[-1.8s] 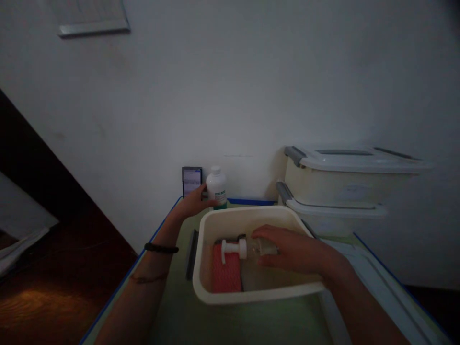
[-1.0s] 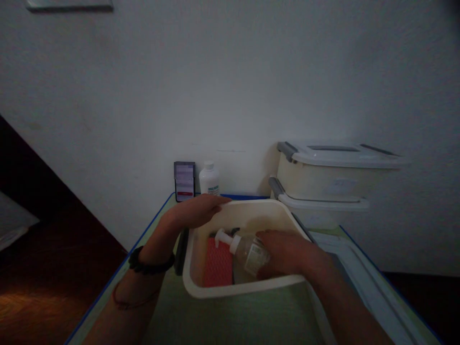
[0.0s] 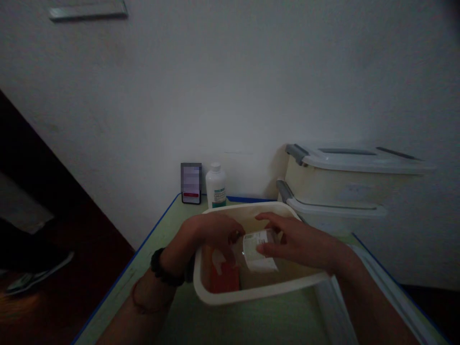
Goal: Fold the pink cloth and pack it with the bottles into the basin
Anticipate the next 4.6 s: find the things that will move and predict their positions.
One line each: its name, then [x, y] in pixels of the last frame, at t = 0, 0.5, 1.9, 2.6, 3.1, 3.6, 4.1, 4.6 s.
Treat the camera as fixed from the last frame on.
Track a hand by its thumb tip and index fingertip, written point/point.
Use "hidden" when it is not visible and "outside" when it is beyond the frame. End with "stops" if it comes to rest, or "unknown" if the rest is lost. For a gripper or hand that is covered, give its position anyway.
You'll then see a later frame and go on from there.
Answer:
clear pump bottle: [257, 250] [272, 226] [194, 212] stops
cream plastic basin: [257, 253] [257, 253] [257, 253] [247, 278] [247, 274] [263, 263] [271, 259] [270, 266]
left hand: [233, 266]/[246, 252] [243, 228]/[250, 209] [200, 198]/[200, 190] [214, 184]/[212, 162] [214, 185]/[215, 166] [215, 174]/[214, 163] [221, 173]/[218, 166] [223, 186]/[215, 163]
right hand: [259, 247]/[254, 219] [283, 228]/[275, 201] [244, 273]/[240, 263] [241, 287]/[232, 266] [253, 257]/[254, 245] [270, 230]/[273, 229] [274, 254]/[264, 223] [283, 226]/[276, 221]

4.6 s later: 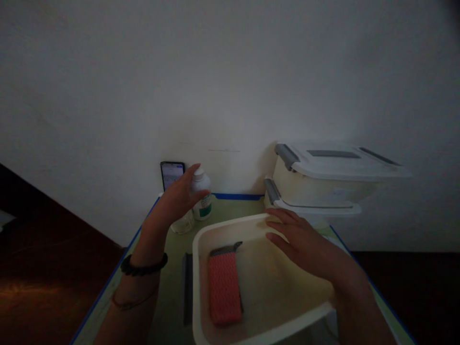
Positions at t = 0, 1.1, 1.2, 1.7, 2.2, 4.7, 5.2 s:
white bottle with teal label: [201, 196] [209, 178] [212, 176] [258, 213] [260, 237] [241, 261] [244, 258]
cream plastic basin: [257, 278] [256, 267] [247, 262] stops
left hand: [209, 192]/[199, 166] [215, 191]/[198, 159] [219, 194]/[191, 152] [259, 248]/[234, 178] [249, 236]/[237, 192] [220, 216]/[229, 215] [220, 216]/[228, 214]
right hand: [270, 234]/[263, 226] [266, 235]/[266, 222] [267, 236]/[266, 220] [264, 244]/[266, 199] [256, 266]/[252, 223] [234, 282]/[229, 244] [242, 281]/[228, 245]

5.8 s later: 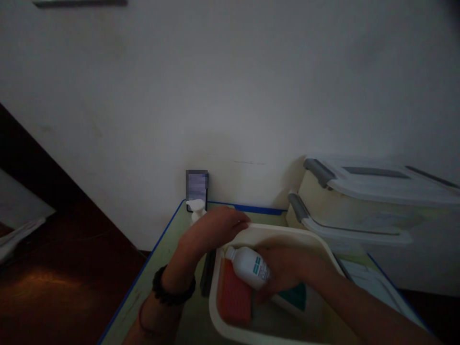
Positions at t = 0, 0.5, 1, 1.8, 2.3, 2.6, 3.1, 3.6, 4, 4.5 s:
clear pump bottle: [198, 218] [198, 218] [202, 216] [307, 217] [321, 223] [321, 224] [324, 212] [320, 232] [257, 278] [260, 294]
left hand: [246, 225]/[252, 224] [217, 202]/[217, 195] [206, 202]/[204, 196] [266, 209]/[250, 198] [263, 209]/[256, 213] [268, 208]/[259, 215] [283, 245]/[271, 232] [263, 237]/[263, 223] [230, 240]/[232, 231] [251, 294]/[262, 269]
right hand: [262, 307]/[249, 268] [255, 298]/[245, 261] [252, 264]/[254, 248] [308, 242]/[314, 196] [339, 224]/[327, 202] [330, 235]/[331, 201] [350, 214]/[317, 196] [329, 216]/[303, 196] [250, 313]/[246, 251] [302, 298]/[290, 280]

